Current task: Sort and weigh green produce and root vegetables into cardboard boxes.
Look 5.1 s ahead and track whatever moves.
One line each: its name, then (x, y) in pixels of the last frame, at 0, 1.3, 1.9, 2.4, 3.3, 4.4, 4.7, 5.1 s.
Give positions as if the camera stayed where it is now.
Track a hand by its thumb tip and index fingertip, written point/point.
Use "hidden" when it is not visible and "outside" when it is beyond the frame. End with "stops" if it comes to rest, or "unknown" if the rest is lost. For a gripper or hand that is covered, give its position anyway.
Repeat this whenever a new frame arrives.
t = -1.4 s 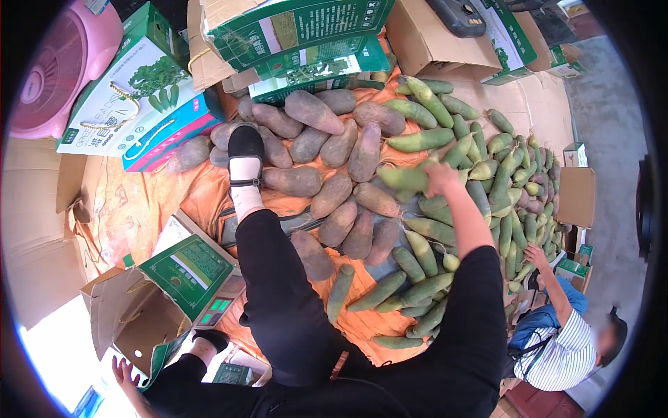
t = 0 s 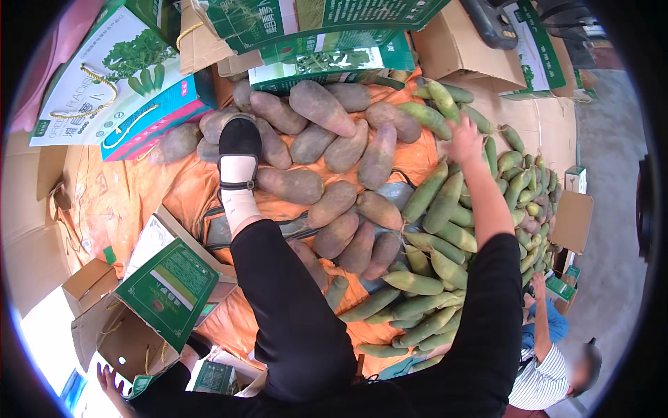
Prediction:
green printed cardboard box with rope handles: (146, 313) (134, 307) (134, 302) (145, 316) (145, 311) (144, 321) (145, 320) (142, 306)
curved green radish: (426, 118) (473, 146) hidden hidden hidden hidden hidden hidden
tapered green radish: (475, 117) (475, 117) (475, 117) (475, 117) (471, 117) (471, 118) (476, 116) (453, 141)
right hand: (450, 144)/(449, 124) (466, 166)/(486, 142) (472, 266)/(478, 253) (432, 100)/(424, 84) (445, 130)/(449, 114) (453, 120)/(468, 113) (453, 119)/(462, 116) (464, 160)/(465, 155)

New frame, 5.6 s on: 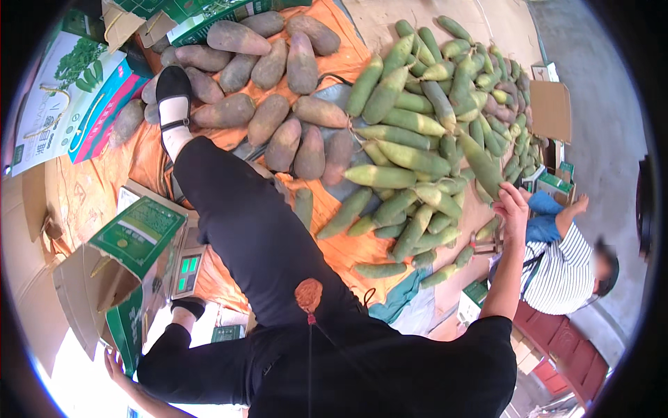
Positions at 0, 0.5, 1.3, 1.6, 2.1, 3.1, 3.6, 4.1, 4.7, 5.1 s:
green printed cardboard box with rope handles: (120, 274) (118, 278) (102, 279) (113, 284) (117, 291) (126, 290) (134, 288) (133, 280) (124, 278) (123, 282)
slender green radish: (380, 270) (380, 270) (380, 270) (380, 270) (384, 277) (336, 146) (119, 277) (150, 266) stops
blunt-ended green radish: (303, 208) (303, 208) (303, 208) (303, 208) (303, 208) (303, 208) (303, 208) (303, 208) (303, 208) (310, 196)
tapered green radish: (480, 163) (397, 206) stops
left hand: (107, 354)/(105, 347) (105, 357)/(101, 348) (96, 359)/(92, 347) (106, 359)/(100, 348) (139, 368)/(122, 352) (148, 342)/(126, 334) (151, 341)/(126, 332) (148, 343)/(127, 333) (146, 348)/(124, 339) (147, 349)/(125, 338)
right hand: (502, 191)/(502, 184) (412, 212)/(410, 213) (371, 270)/(372, 271) (372, 254)/(368, 259) (386, 271)/(383, 272) (366, 227)/(353, 157) (129, 307)/(109, 282) (109, 218)/(97, 187) (324, 202)/(329, 195) (299, 211)/(313, 200)

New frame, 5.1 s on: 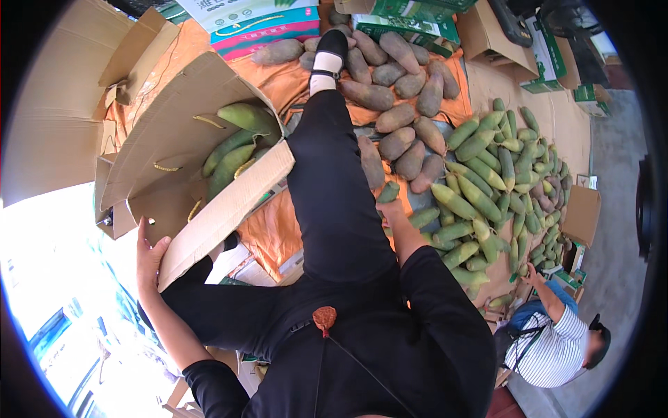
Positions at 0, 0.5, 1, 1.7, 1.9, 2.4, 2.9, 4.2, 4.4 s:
green printed cardboard box with rope handles: (193, 162) (205, 168) (206, 165) (196, 157) (193, 155) (184, 157) (174, 151) (189, 155) (186, 159)
blunt-ended green radish: (387, 195) (405, 168) (298, 26) (197, 194) stops
dusty purple radish: (369, 162) (369, 162) (369, 162) (369, 162) (369, 162) (369, 162) (368, 157) (372, 196) (372, 196)
right hand: (373, 204)/(386, 202) (397, 185)/(407, 167) (248, 105)/(237, 10) (341, 98)/(340, 73) (417, 145)/(420, 136) (380, 215)/(384, 208) (357, 179)/(380, 163) (379, 179)/(391, 173) (390, 146)/(414, 140)

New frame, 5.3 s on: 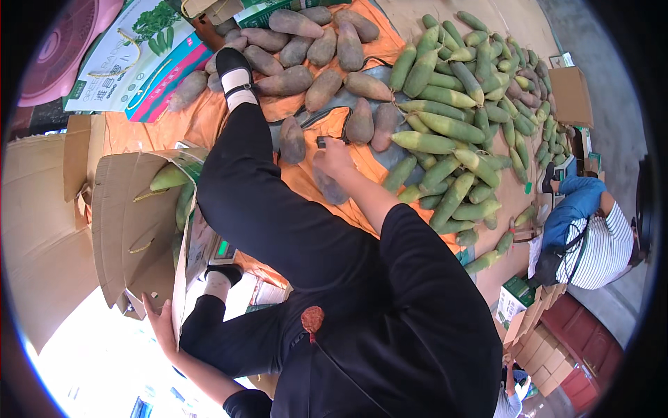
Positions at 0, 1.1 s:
right hand: (315, 160)/(328, 139) (409, 153)/(409, 133)

